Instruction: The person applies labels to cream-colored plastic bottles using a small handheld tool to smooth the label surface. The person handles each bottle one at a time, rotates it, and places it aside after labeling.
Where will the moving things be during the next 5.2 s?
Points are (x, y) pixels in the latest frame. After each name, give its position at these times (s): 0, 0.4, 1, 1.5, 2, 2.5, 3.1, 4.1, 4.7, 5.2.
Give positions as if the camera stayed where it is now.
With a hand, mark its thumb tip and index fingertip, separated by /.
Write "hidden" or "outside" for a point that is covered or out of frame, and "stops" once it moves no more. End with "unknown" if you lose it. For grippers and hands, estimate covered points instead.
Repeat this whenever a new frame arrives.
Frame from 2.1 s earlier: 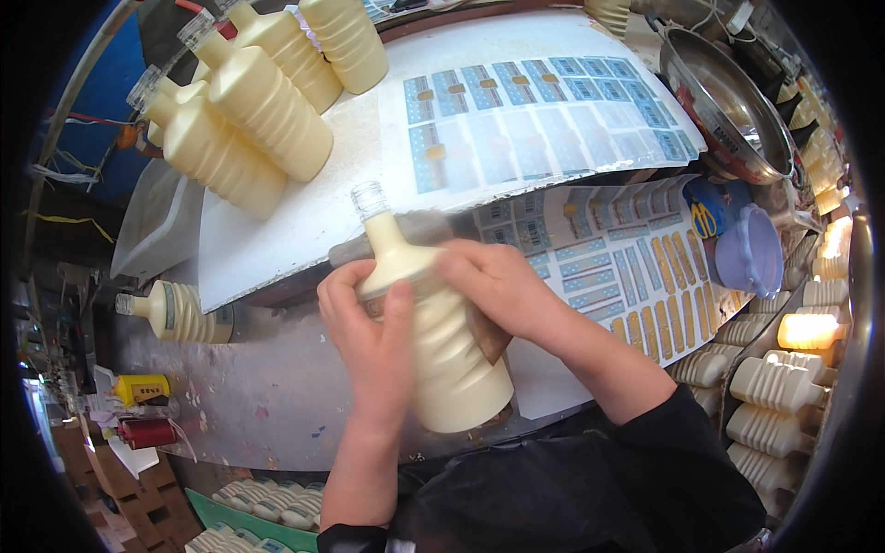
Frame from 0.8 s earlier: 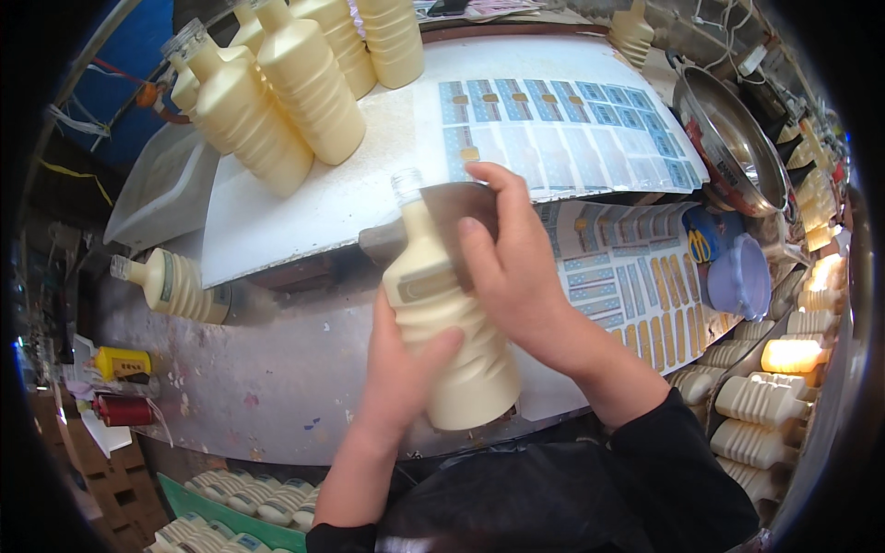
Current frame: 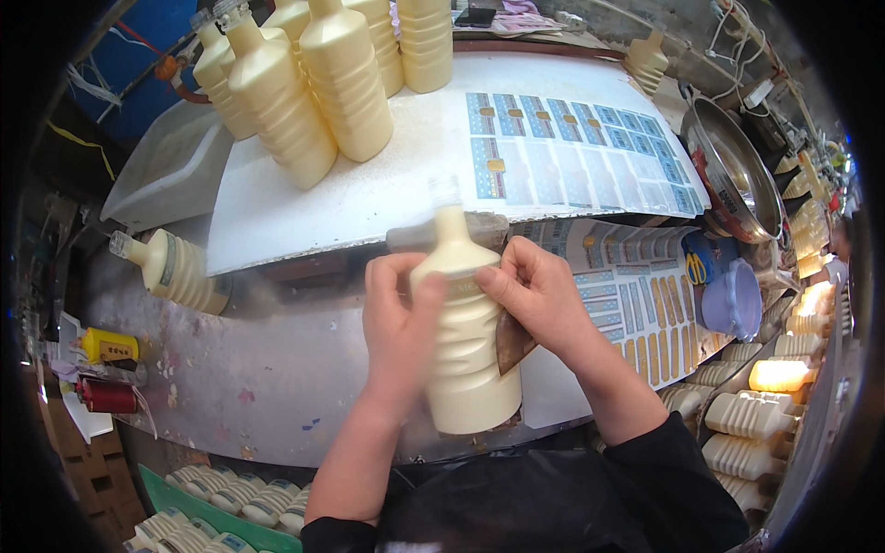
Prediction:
cream ribbed bottle: (465, 329) (464, 329) (467, 330) (463, 324) (465, 326) (450, 331) (460, 317) (458, 320) (466, 318) (499, 391)
brown flat scraper: (513, 340) (512, 341) (502, 274) (456, 295) (454, 219) (426, 220) (494, 231) (504, 225) (507, 224) (489, 222)
left hand: (436, 276)/(423, 267) (429, 274)/(420, 265) (426, 287)/(422, 262) (405, 300)/(420, 272) (409, 291)/(421, 270) (402, 293)/(415, 272) (471, 341)/(399, 273) (390, 280)/(429, 270) (474, 355)/(400, 286) (495, 347)/(420, 289)
right hand: (478, 273)/(511, 287) (476, 274)/(512, 287) (523, 290)/(522, 272) (469, 356)/(440, 321) (472, 227)/(478, 172) (447, 242)/(433, 199) (505, 238)/(496, 198) (515, 233)/(509, 193) (516, 230)/(510, 191) (420, 235)/(416, 214)

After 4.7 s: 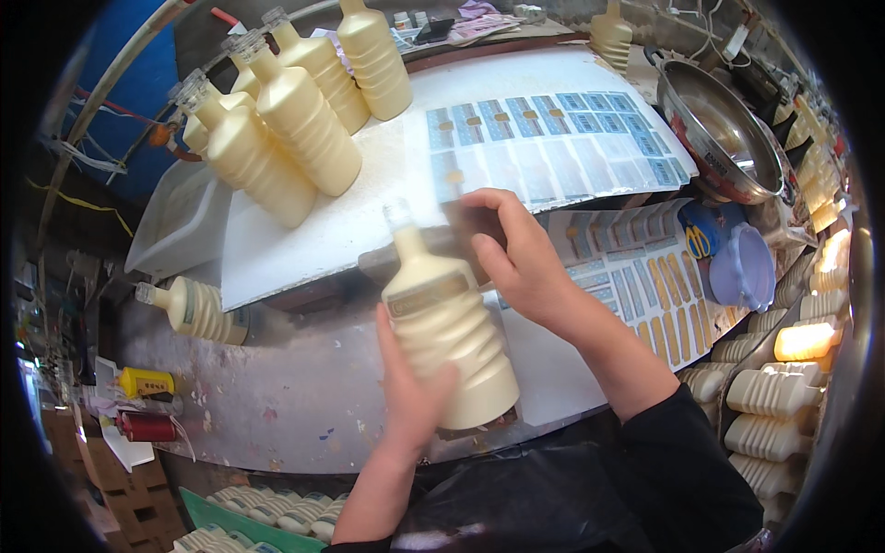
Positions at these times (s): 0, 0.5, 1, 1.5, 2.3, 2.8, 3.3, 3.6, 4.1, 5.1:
cream ribbed bottle: (447, 325) (485, 391) (447, 326) (445, 327) (445, 317) stops
brown flat scraper: (470, 232) (454, 233) (439, 233) (511, 259) (558, 308) (553, 369) (545, 422) (525, 423) stops
blue label with gold emblem: (448, 177) (448, 177) (448, 177) (448, 177) (497, 236) (463, 401) (470, 390) stops
left hand: (454, 358)/(386, 302) (473, 350)/(402, 303) (461, 352)/(391, 296) (467, 377)/(396, 324) (454, 402)/(404, 358) (439, 400)/(404, 355) (421, 390)/(402, 355) (444, 387)/(407, 353) (443, 388)/(407, 352) (431, 392)/(406, 350)
right hand: (479, 237)/(469, 201) (381, 256)/(380, 238) (450, 246)/(445, 216) (492, 210)/(478, 209) (531, 258)/(516, 250) (518, 408)/(503, 401) (528, 373)/(514, 345) (494, 371)/(490, 339) (495, 371)/(490, 338) (496, 371)/(492, 329)

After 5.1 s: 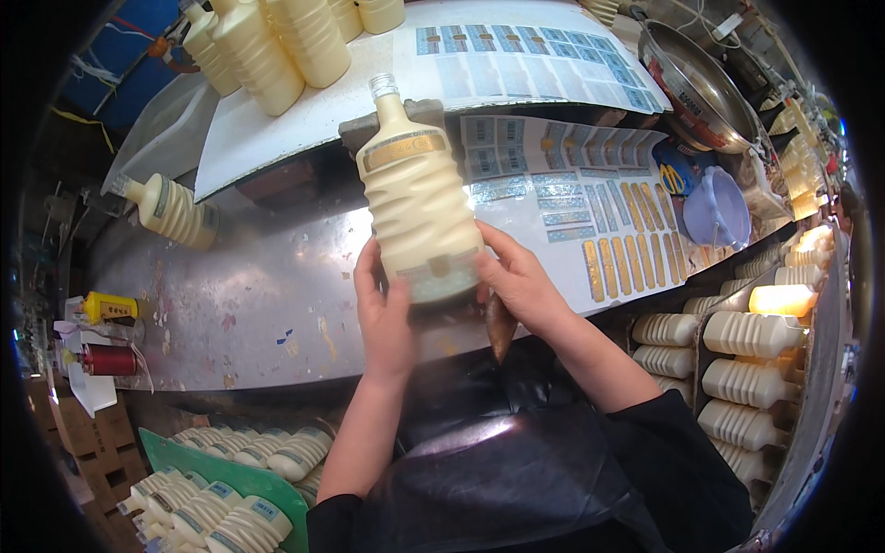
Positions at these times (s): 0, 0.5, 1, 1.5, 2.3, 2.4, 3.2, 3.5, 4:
brown flat scraper: (499, 326) (521, 317) (531, 298) (538, 309) (518, 334) (518, 335) (504, 317) (505, 315) (510, 293)
blue label with gold emblem: (440, 274) (441, 272) (458, 261) (446, 271) (407, 282) (406, 283) (437, 275) stops
left hand: (397, 276)/(374, 237) (439, 303)/(384, 249) (450, 292)/(394, 249) (438, 296)/(391, 253) (403, 298)/(378, 256) (403, 297)/(379, 256) (401, 273)/(382, 240) (402, 273)/(385, 242) (392, 270)/(379, 239)
right hand: (467, 255)/(463, 222) (496, 242)/(480, 227) (498, 230)/(475, 238) (510, 240)/(486, 233) (489, 266)/(462, 239) (489, 264)/(462, 237) (462, 260)/(457, 238) (463, 259)/(458, 236) (495, 237)/(480, 224)

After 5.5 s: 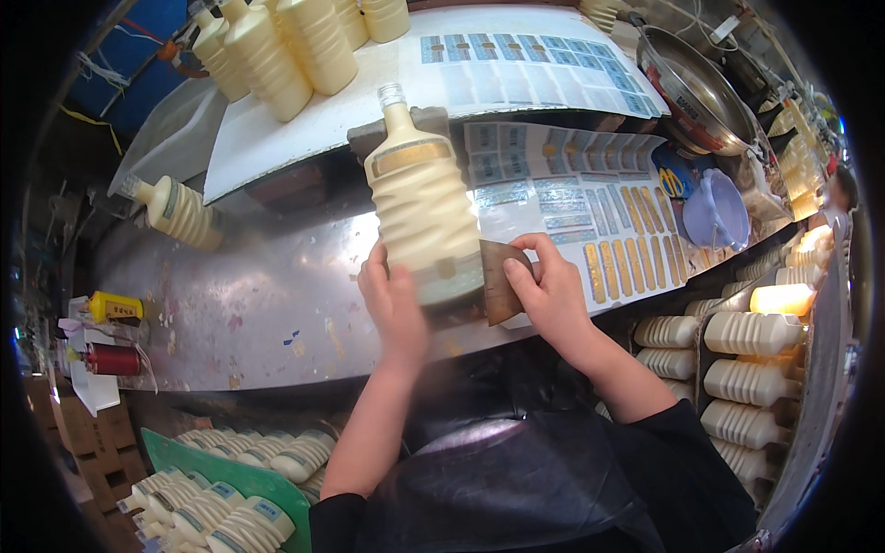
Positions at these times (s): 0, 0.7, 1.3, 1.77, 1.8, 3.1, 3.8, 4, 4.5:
brown flat scraper: (502, 279) (500, 279) (470, 278) hidden hidden (469, 287) (471, 294) (434, 295) (500, 280)
blue label with gold emblem: (447, 278) (443, 279) (430, 277) (448, 265) (448, 263) (433, 278) (430, 279) (416, 279) (435, 275)
left hand: (403, 266)/(382, 240) (407, 275)/(381, 241) (422, 297)/(386, 255) (431, 291)/(388, 251) (432, 291)/(388, 251) (395, 262)/(379, 233) (425, 303)/(384, 252) (432, 285)/(383, 250) (434, 289)/(378, 249)
right hand: (510, 267)/(516, 249) (510, 264)/(513, 249) (489, 296)/(488, 286) (469, 319)/(455, 297) (472, 311)/(459, 285) (482, 271)/(490, 252) (476, 271)/(479, 255) (443, 290)/(445, 271) (511, 260)/(511, 249)

